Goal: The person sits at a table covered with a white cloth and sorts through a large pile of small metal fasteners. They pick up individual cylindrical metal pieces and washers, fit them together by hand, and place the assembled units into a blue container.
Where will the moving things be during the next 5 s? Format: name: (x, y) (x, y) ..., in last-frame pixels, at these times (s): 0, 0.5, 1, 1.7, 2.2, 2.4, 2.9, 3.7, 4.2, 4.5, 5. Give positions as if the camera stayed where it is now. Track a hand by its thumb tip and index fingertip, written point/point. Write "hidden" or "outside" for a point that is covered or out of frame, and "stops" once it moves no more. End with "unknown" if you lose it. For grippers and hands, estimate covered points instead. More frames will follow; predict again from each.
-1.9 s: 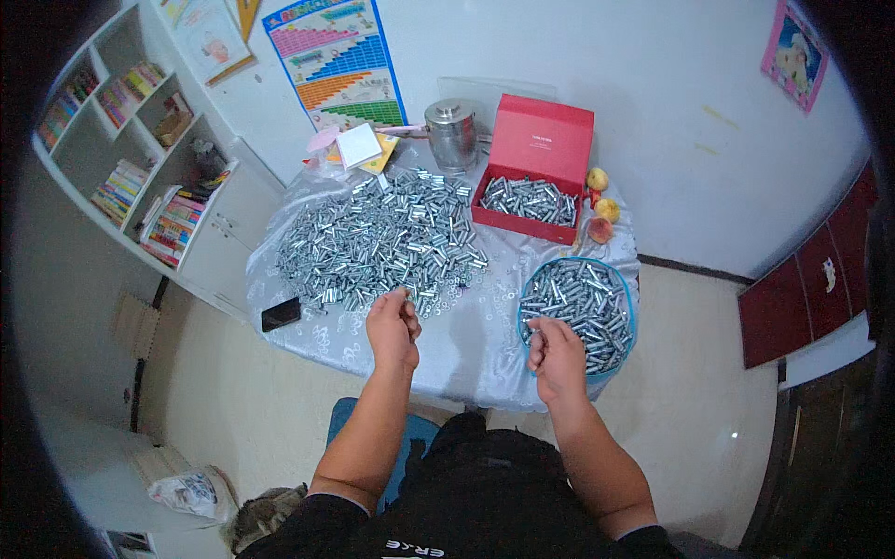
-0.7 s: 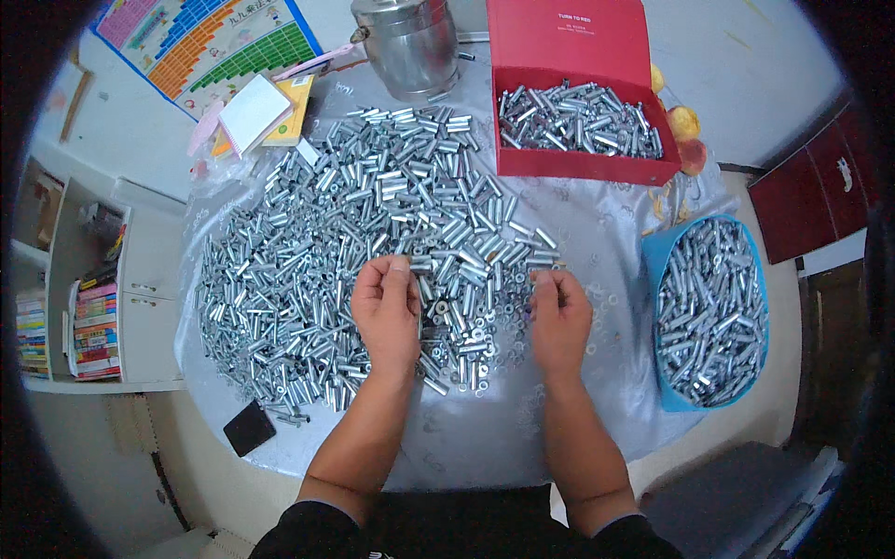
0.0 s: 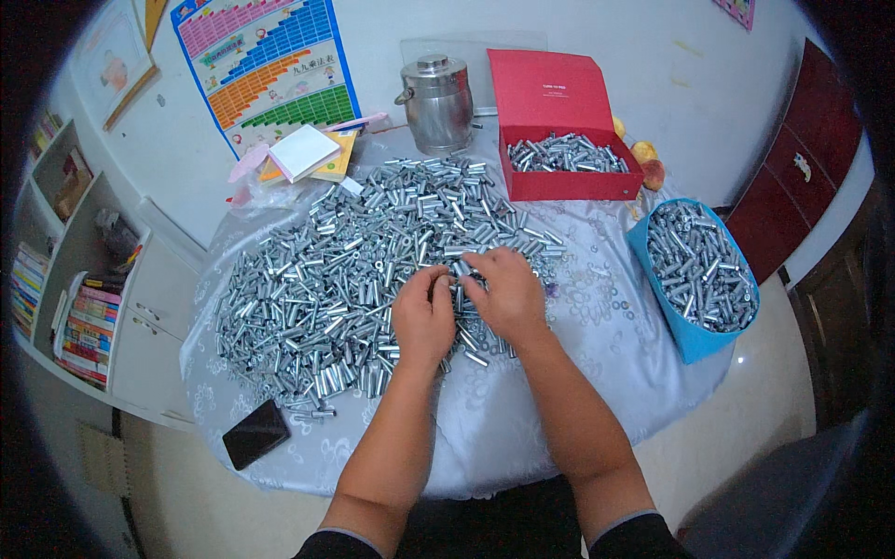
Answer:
silver metal sleeve: hidden hidden (475, 287) (450, 276) (448, 272) (454, 273) (466, 281) (473, 284) (459, 278) (470, 281) (459, 281)
silver threaded bolt: hidden hidden hidden hidden (503, 271) (503, 267) (497, 270) (497, 273) (494, 267) (490, 273) (478, 281)
left hand: (442, 280)/(443, 273) (447, 286)/(443, 273) (469, 296)/(467, 280) (448, 286)/(443, 274) (440, 281)/(443, 274) (442, 279)/(450, 276) (452, 283)/(465, 282) (471, 297)/(466, 283) (464, 289)/(461, 273) (471, 294)/(470, 270) (466, 287)/(460, 274)
right hand: (471, 278)/(474, 263) (510, 268)/(508, 260) (490, 300)/(491, 292) (494, 305)/(498, 299) (510, 268)/(514, 254) (514, 263)/(520, 255) (512, 268)/(515, 260) (501, 273)/(505, 267) (519, 266)/(521, 252) (508, 274)/(508, 258) (487, 292)/(483, 281)

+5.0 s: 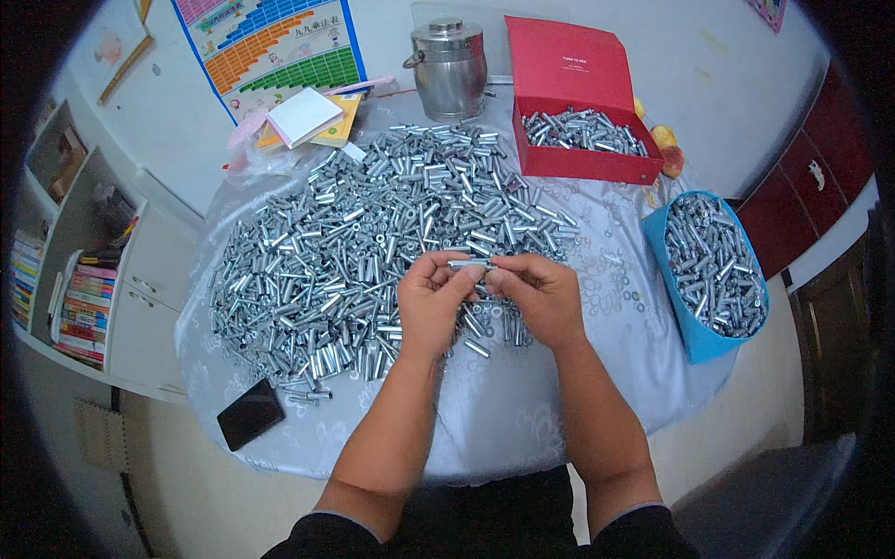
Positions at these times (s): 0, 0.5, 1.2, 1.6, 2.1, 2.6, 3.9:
silver metal sleeve: (467, 263) (475, 266) (466, 257) (464, 256) (496, 267) (500, 271) (482, 259)
flat metal washer: hidden hidden hidden hidden (520, 257) (510, 264) (496, 254)
left hand: (475, 271)/(468, 255) (477, 265)/(487, 261) (466, 268)/(463, 254) (465, 267)/(466, 253) (486, 282)/(493, 267) (490, 285)/(499, 267) (463, 263)/(470, 255)
right hand: (497, 277)/(493, 264) (496, 286)/(501, 280) (496, 336)/(493, 325) (517, 308)/(519, 301) (528, 264)/(529, 258) (520, 274)/(518, 266) (513, 329)/(521, 318)

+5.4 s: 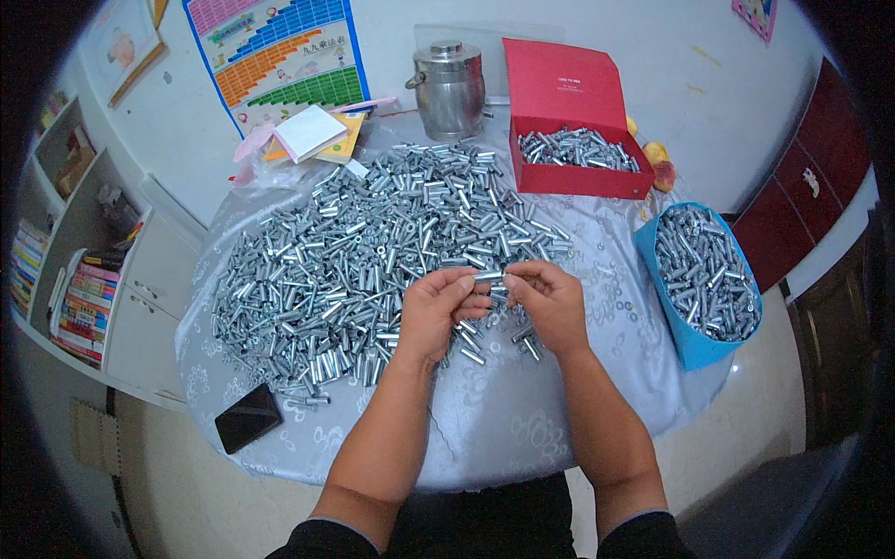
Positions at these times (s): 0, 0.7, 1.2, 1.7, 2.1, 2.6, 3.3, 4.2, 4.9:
silver metal sleeve: (487, 275) (470, 268) (473, 271) (486, 275) (487, 276) (484, 277) (486, 275) (486, 277) (492, 283)
right hand: (510, 283)/(508, 274) (492, 331)/(491, 322) (516, 284)/(523, 278) (509, 282)/(513, 270) (508, 282)/(509, 281) (506, 290)/(505, 276) (510, 285)/(507, 279) (509, 280)/(507, 286) (509, 291)/(505, 280)

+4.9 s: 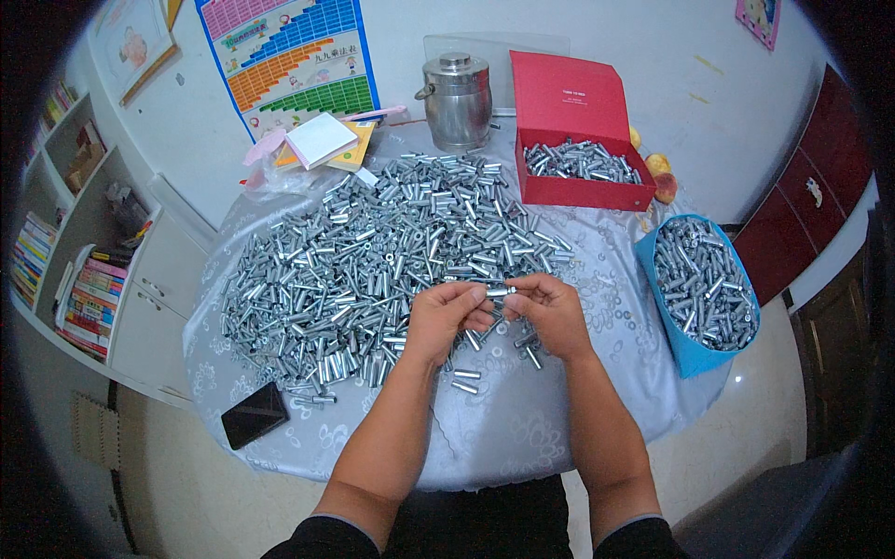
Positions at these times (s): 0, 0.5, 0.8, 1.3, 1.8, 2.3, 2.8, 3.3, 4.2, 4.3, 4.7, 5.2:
silver metal sleeve: (495, 291) (495, 288) (494, 288) (494, 289) (494, 290) (494, 290) (599, 264) (582, 263) stops
silver threaded bolt: hidden hidden hidden hidden hidden hidden hidden (494, 336) (512, 283) (511, 281) (510, 286) (502, 292)
left hand: (478, 291)/(484, 289) (478, 293)/(481, 284) (479, 293)/(482, 283) (479, 292)/(481, 284) (481, 294)/(481, 284) (482, 295)/(483, 286) (464, 338)/(476, 329) (464, 342)/(467, 330) (459, 291)/(458, 278) (448, 283)/(453, 267) (444, 277)/(451, 272) (444, 278)/(442, 265)
right hand: (511, 299)/(508, 288) (514, 292)/(511, 288) (513, 291)/(509, 287) (512, 293)/(508, 294) (513, 289)/(510, 290) (512, 291)/(509, 291) (600, 262)/(600, 261) (508, 341)/(503, 331) (524, 291)/(518, 284) (523, 292)/(518, 286) (516, 296)/(514, 290) (511, 303)/(511, 294)

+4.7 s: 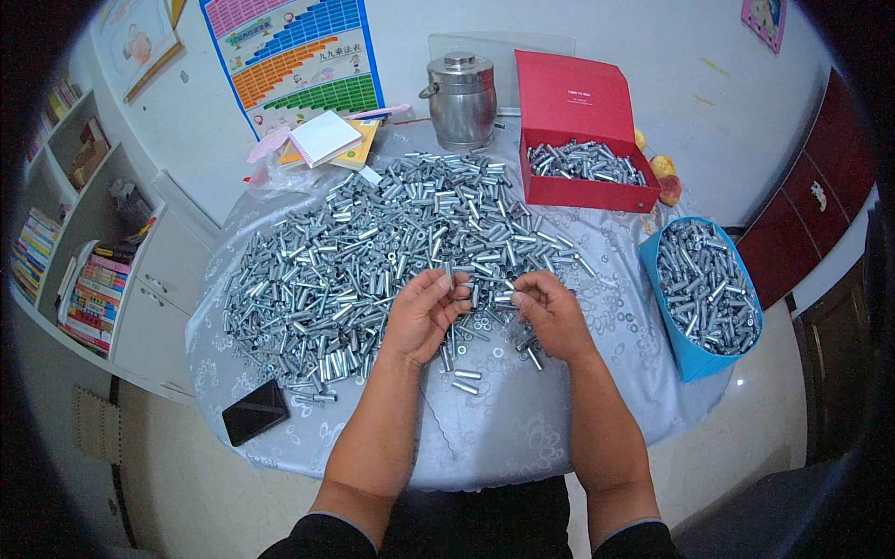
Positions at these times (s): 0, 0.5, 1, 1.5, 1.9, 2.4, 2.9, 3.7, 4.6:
silver metal sleeve: (447, 271) (452, 279) (469, 285) (483, 288) (483, 293) (455, 292) (451, 278) (456, 279) (494, 304)
silver threaded bolt: (512, 286) (504, 293) (492, 294) (501, 295) (494, 306) hidden hidden hidden hidden
flat metal washer: hidden hidden hidden hidden hidden (497, 353) (497, 353) (497, 354) (505, 297)
left hand: (445, 276)/(453, 272) (446, 278)/(443, 265) (467, 288)/(460, 277) (467, 287)/(471, 279) (468, 289)/(473, 280) (453, 280)/(463, 272) (452, 278)/(455, 267) (457, 285)/(459, 270) (489, 314)/(495, 297)
right hand: (517, 297)/(515, 291) (513, 303)/(512, 294) (507, 307)/(508, 296) (508, 306)/(506, 293) (501, 313)/(501, 299) (528, 289)/(529, 286) (504, 331)/(502, 324) (501, 355)/(505, 344) (512, 298)/(511, 292)

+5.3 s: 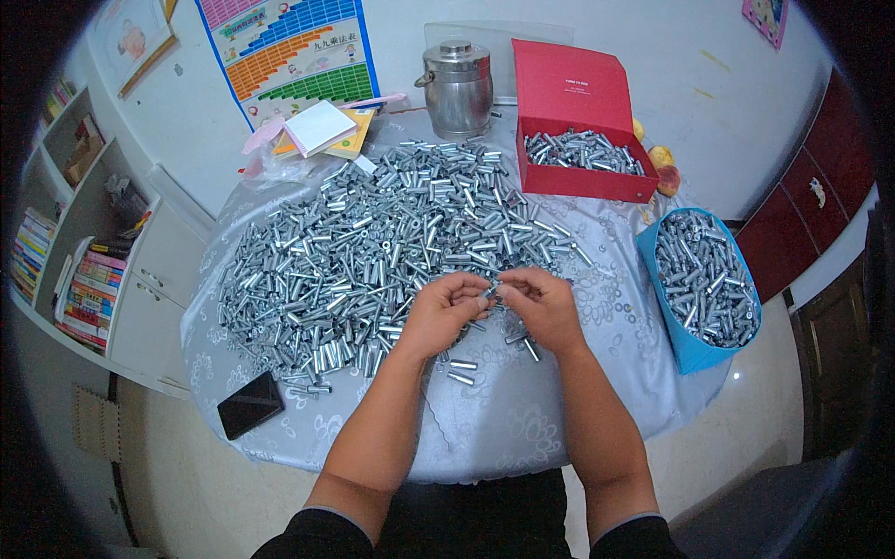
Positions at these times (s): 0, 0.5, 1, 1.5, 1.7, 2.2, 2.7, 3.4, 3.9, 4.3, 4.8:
silver metal sleeve: (488, 293) (489, 289) (490, 285) (469, 269) (472, 268) (480, 276) (488, 282) (480, 275) (471, 269) (481, 276) (485, 279)
left hand: (483, 302)/(488, 285) (481, 298)/(483, 278) (476, 294)/(484, 284) (458, 274)/(467, 268) (459, 274)/(467, 268) (465, 281)/(473, 274) (473, 286)/(480, 279) (463, 279)/(472, 274) (453, 273)/(463, 270) (465, 281)/(473, 275) (469, 284)/(476, 276)
right hand: (503, 290)/(503, 282) (509, 290)/(509, 286) (510, 288)/(509, 280) (507, 352)/(506, 340) (503, 353)/(504, 342) (521, 277)/(520, 280) (518, 273)/(514, 277) (502, 287)/(503, 278) (488, 321)/(487, 307) (516, 279)/(514, 266) (510, 286)/(509, 272)

